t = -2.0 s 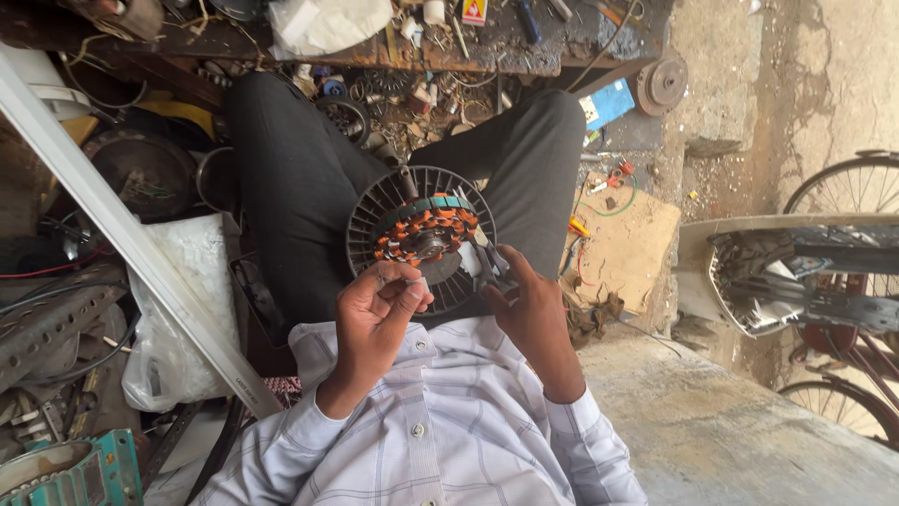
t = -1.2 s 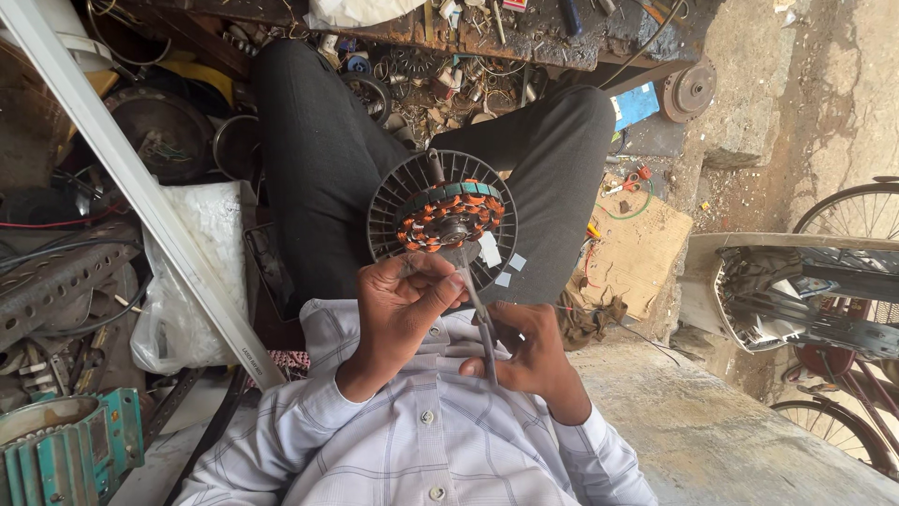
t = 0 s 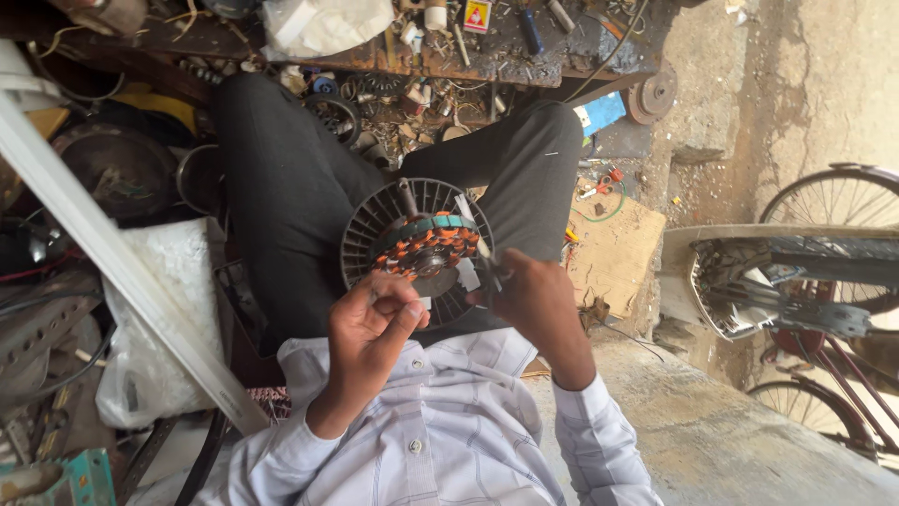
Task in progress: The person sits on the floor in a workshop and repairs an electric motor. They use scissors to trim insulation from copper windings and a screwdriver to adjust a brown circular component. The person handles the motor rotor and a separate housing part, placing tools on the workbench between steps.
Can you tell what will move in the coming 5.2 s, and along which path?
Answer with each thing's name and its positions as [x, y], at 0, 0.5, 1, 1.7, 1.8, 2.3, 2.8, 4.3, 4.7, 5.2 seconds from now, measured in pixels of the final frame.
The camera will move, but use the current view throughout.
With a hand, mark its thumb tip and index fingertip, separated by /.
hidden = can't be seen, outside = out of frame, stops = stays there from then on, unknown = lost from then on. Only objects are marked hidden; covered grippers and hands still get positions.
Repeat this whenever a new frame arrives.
teal motor stator with copper windings and shaft: [426, 247] [426, 247] [426, 247] [426, 247] [426, 247] [426, 247] [426, 247] [426, 247] [426, 256] [425, 266]
small white insulation paper piece: [424, 302] [445, 306] [459, 322] [456, 319] [452, 323] [451, 317] [457, 320] [477, 298] [466, 275] [458, 287]
left hand: [419, 307]/[415, 302] [435, 311]/[434, 306] [449, 326]/[449, 318] [451, 320]/[444, 310] [444, 320]/[441, 309] [449, 324]/[444, 320] [450, 315]/[445, 316] [435, 293]/[401, 254] [431, 278]/[422, 245] [430, 292]/[437, 271]
right hand: [469, 298]/[504, 272] [467, 307]/[480, 299] [475, 322]/[468, 316] [462, 334]/[460, 315] [454, 328]/[456, 313] [453, 325]/[474, 296] [461, 331]/[461, 322] [478, 298]/[483, 290] [473, 281]/[477, 267] [465, 299]/[465, 279]

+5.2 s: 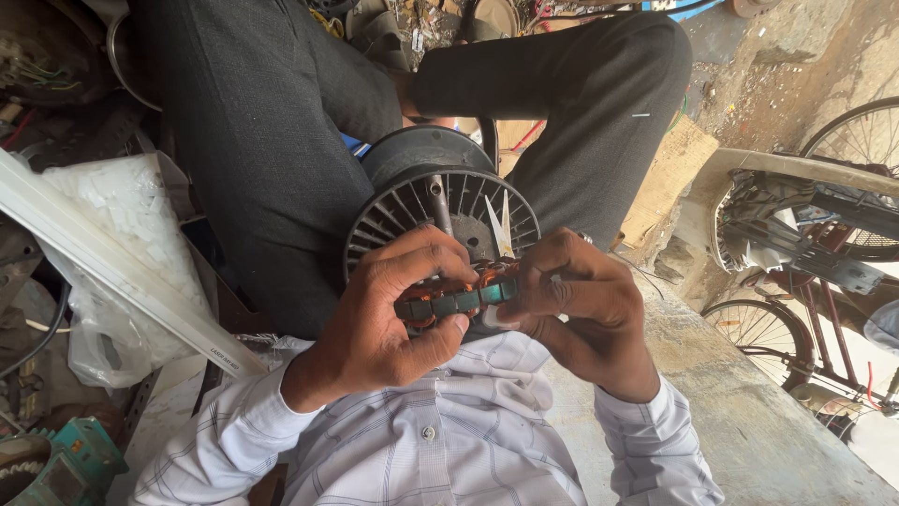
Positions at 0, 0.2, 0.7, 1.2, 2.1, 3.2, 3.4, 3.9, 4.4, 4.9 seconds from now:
teal motor stator with copper windings and shaft: [457, 297] [458, 297] [460, 297] [463, 303] [463, 304] [453, 273] stops
small white insulation paper piece: hidden hidden hidden hidden hidden hidden hidden hidden [437, 346] [419, 343]
small white insulation paper piece: hidden hidden hidden hidden hidden hidden hidden [553, 209] [553, 209] [568, 194]
left hand: [458, 323]/[469, 288] [460, 322]/[463, 293] [461, 325]/[465, 293] [467, 333]/[466, 296] [490, 356]/[470, 326] [410, 341]/[395, 330] [478, 344]/[469, 314] [489, 334]/[479, 310] [442, 348]/[433, 352] [422, 344]/[409, 351]
right hand: [500, 329]/[505, 310] [485, 327]/[496, 310] [485, 325]/[497, 308] [493, 336]/[505, 309] [508, 358]/[529, 328] [549, 277]/[552, 267] [538, 303]/[540, 301] [570, 246]/[578, 239] [577, 238]/[580, 218] [574, 206]/[576, 188]

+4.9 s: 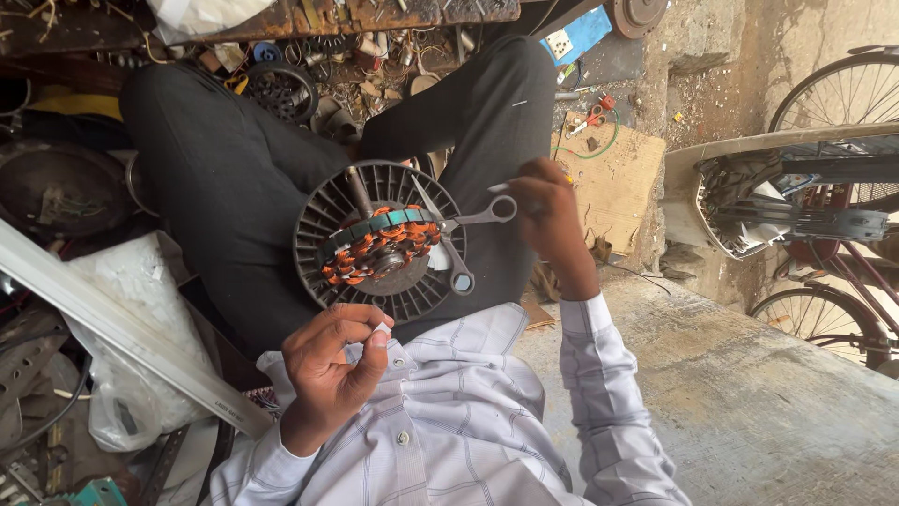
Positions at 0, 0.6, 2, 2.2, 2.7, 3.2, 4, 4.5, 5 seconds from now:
metal scissors: [447, 226] [447, 226] [434, 318] [439, 319] [446, 312] [448, 239] stops
small white insulation paper piece: [382, 330] [384, 314] [397, 292] [395, 292] [398, 291] [381, 296] [431, 311] [439, 322] [412, 308]
small white insulation paper piece: [497, 188] [417, 274] stops
left hand: [383, 330]/[374, 341] [384, 319]/[379, 308] [396, 297]/[392, 289] [397, 297]/[393, 289] [396, 296]/[391, 286] [381, 297]/[374, 292] [419, 315]/[363, 289] [430, 328]/[381, 305] [411, 316]/[402, 307]
right hand: [513, 202]/[507, 184] [467, 269]/[473, 216] [440, 377]/[436, 314] [443, 378]/[440, 317] [449, 358]/[453, 318] [446, 274]/[469, 244] [454, 301]/[445, 297] [448, 314]/[444, 310] [424, 309]/[416, 302]

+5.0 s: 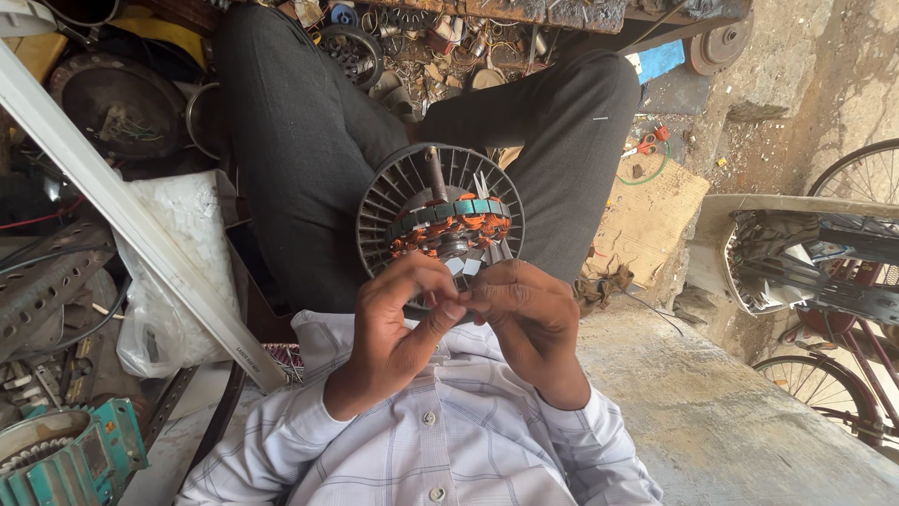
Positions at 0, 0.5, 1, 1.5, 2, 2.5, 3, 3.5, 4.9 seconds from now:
small white insulation paper piece: [464, 299] [464, 307] [470, 303] [475, 306] [502, 267] [484, 253] [473, 261] [472, 268] [488, 264]
left hand: [463, 306]/[454, 295] [459, 302]/[456, 305] [461, 295]/[458, 300] [469, 297]/[466, 301] [455, 274]/[446, 261] [464, 273]/[458, 262] [462, 286]/[462, 268] [471, 299]/[473, 273] [446, 279]/[461, 267]
right hand: [473, 302]/[469, 294] [469, 319]/[487, 299] [477, 311]/[479, 301] [475, 305]/[481, 299] [504, 271]/[511, 259] [481, 264]/[489, 244] [477, 275]/[481, 254] [478, 279]/[485, 252] [490, 267]/[494, 253]

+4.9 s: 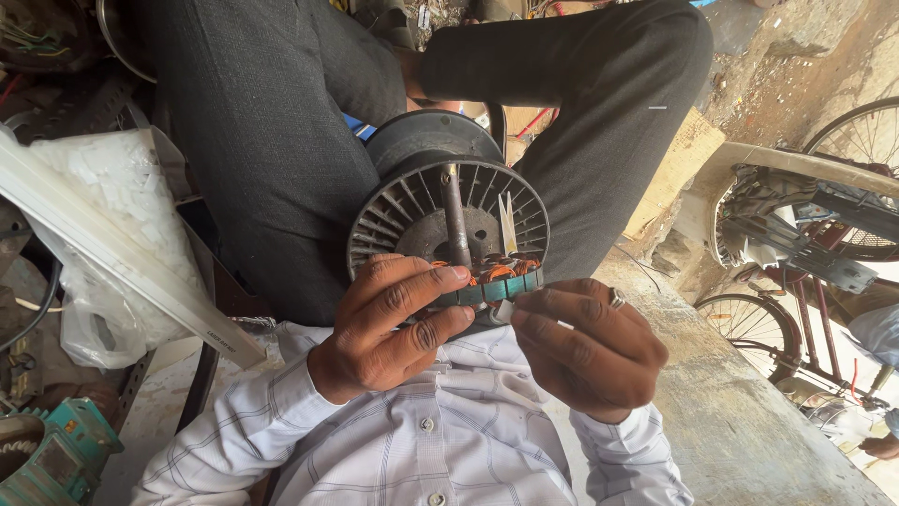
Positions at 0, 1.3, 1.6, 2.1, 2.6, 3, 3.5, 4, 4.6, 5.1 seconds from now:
metal scissors: [508, 239] [508, 239] [508, 239] [508, 239] [508, 239] [508, 239] [520, 268] [595, 285] [593, 280] [555, 310]
small white insulation paper piece: [506, 311] [487, 313] [486, 317] [486, 328] hidden hidden hidden hidden hidden hidden
left hand: [451, 307]/[474, 312] [473, 322]/[487, 312] [475, 321]/[469, 274] [493, 339]/[419, 261] [498, 338]/[405, 286] [455, 327]/[370, 260] [458, 319]/[479, 299] [466, 284]/[489, 260] [465, 274]/[494, 256] [484, 300]/[500, 282]
right hand: [506, 308]/[515, 304] [496, 312]/[499, 306] [497, 312]/[498, 308] [507, 336]/[532, 313] [517, 346]/[552, 295] [559, 305]/[581, 275] [502, 308]/[536, 264] [539, 317]/[555, 296] [535, 312]/[551, 294] [516, 353]/[529, 310]

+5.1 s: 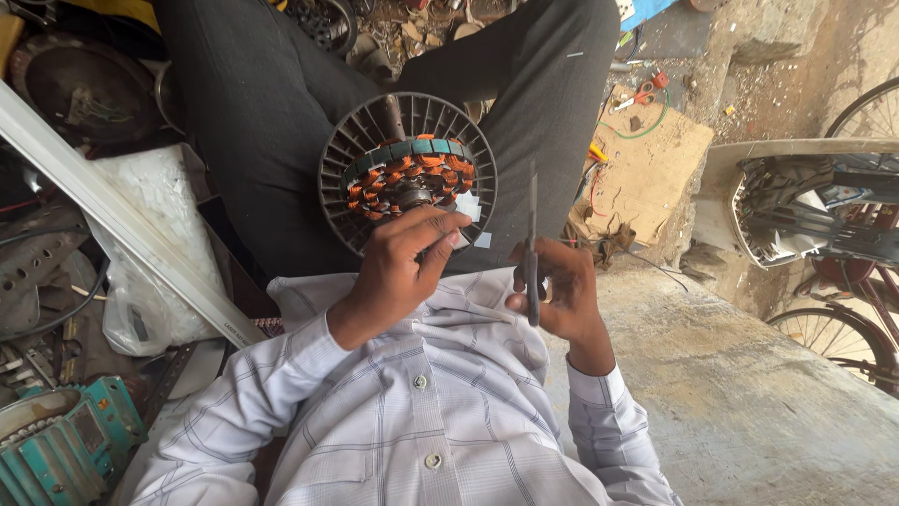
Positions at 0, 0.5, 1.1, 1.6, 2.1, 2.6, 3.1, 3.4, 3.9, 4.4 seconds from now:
metal scissors: [532, 253] [468, 278] [463, 281] [471, 281] [500, 169] [463, 184] stops
small white insulation paper piece: [459, 239] [439, 226] [426, 220] [424, 220] [436, 265] [440, 257] [447, 246] [451, 254] [457, 267] [444, 252]
left hand: [456, 240]/[467, 219] [434, 245]/[421, 208] [430, 244]/[420, 222] [430, 246]/[412, 215] [432, 254]/[431, 229] [425, 250]/[419, 207] [436, 245]/[433, 248] [442, 251]/[442, 253] [451, 269]/[451, 268] [438, 256]/[436, 246]
right hand: [503, 301]/[512, 263] [460, 339]/[471, 280] [453, 346]/[462, 292] [461, 336]/[481, 303] [482, 219]/[509, 201] [451, 256]/[456, 241] [465, 252]/[460, 245] [473, 254]/[461, 252] [466, 263]/[460, 264] [445, 260]/[441, 246]

